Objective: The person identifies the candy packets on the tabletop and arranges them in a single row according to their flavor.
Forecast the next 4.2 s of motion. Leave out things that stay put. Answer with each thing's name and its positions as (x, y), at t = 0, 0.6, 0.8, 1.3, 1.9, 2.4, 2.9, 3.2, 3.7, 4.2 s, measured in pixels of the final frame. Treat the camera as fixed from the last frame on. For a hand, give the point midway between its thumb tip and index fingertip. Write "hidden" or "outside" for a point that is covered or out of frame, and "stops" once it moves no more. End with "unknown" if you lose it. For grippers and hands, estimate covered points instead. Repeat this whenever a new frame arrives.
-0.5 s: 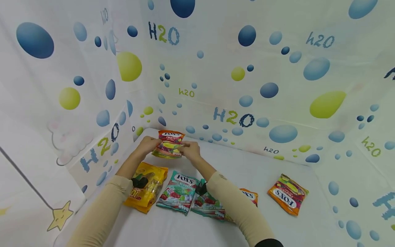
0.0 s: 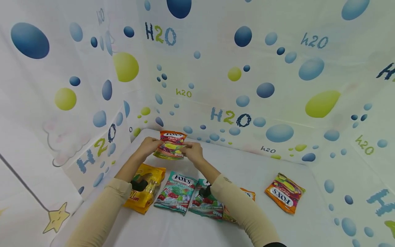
orange Fox's Fruits candy packet: (171, 145) (175, 147) (177, 148) (181, 150) (187, 152) (190, 153) (195, 155) (199, 157) (206, 160) (212, 164)
left hand: (157, 143) (161, 144) (163, 145) (167, 147) (172, 148) (175, 148) (179, 150) (183, 152) (190, 155) (196, 159)
right hand: (176, 146) (180, 147) (183, 148) (187, 150) (192, 152) (196, 154) (201, 156) (206, 157) (213, 161) (218, 165)

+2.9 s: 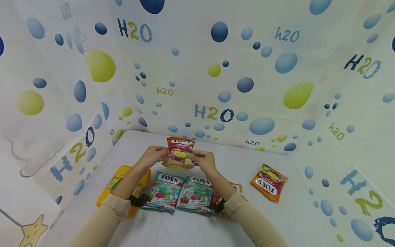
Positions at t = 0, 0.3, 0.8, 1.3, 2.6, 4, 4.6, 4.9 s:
orange Fox's Fruits candy packet: (180, 153) (184, 155) (191, 158) (197, 161) (216, 173) (240, 188) (251, 197) (255, 201)
left hand: (163, 150) (167, 151) (175, 154) (180, 157) (200, 167) (226, 183) (236, 191) (240, 195)
right hand: (186, 154) (190, 155) (198, 158) (203, 161) (223, 173) (249, 189) (258, 197) (262, 201)

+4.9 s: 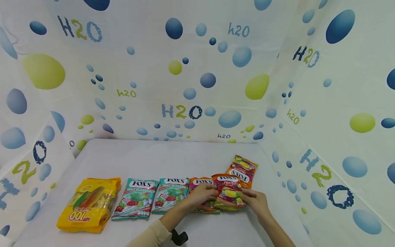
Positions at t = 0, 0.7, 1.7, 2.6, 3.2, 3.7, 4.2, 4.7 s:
left hand: (213, 189) (216, 193) (218, 192) (227, 173) (230, 170) stops
right hand: (235, 191) (238, 195) (245, 187) (253, 178) (251, 175) (248, 175) (247, 175) (247, 172)

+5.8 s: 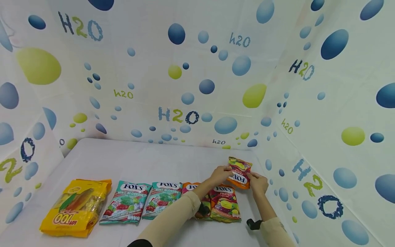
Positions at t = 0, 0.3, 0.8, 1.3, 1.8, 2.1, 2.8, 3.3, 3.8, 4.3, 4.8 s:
orange Fox's Fruits candy packet: (239, 172) (241, 172) (244, 175) (247, 180) (250, 184) (251, 187) (252, 194) (252, 198) (252, 202) (252, 204) (251, 205)
left hand: (228, 171) (230, 172) (235, 177) (241, 184) (243, 190) (243, 193) (243, 202) (244, 205) (245, 209) stops
right hand: (245, 173) (246, 172) (250, 172) (254, 176) (257, 180) (257, 182) (259, 189) (260, 193) (260, 196) (259, 199) (258, 200)

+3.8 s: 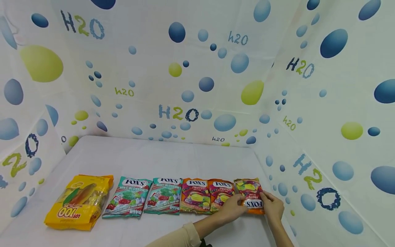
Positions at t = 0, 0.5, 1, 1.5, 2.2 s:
left hand: (243, 203) (242, 204) (241, 203) (240, 201) (230, 184)
right hand: (258, 191) (257, 194) (256, 195) (254, 196) (245, 178)

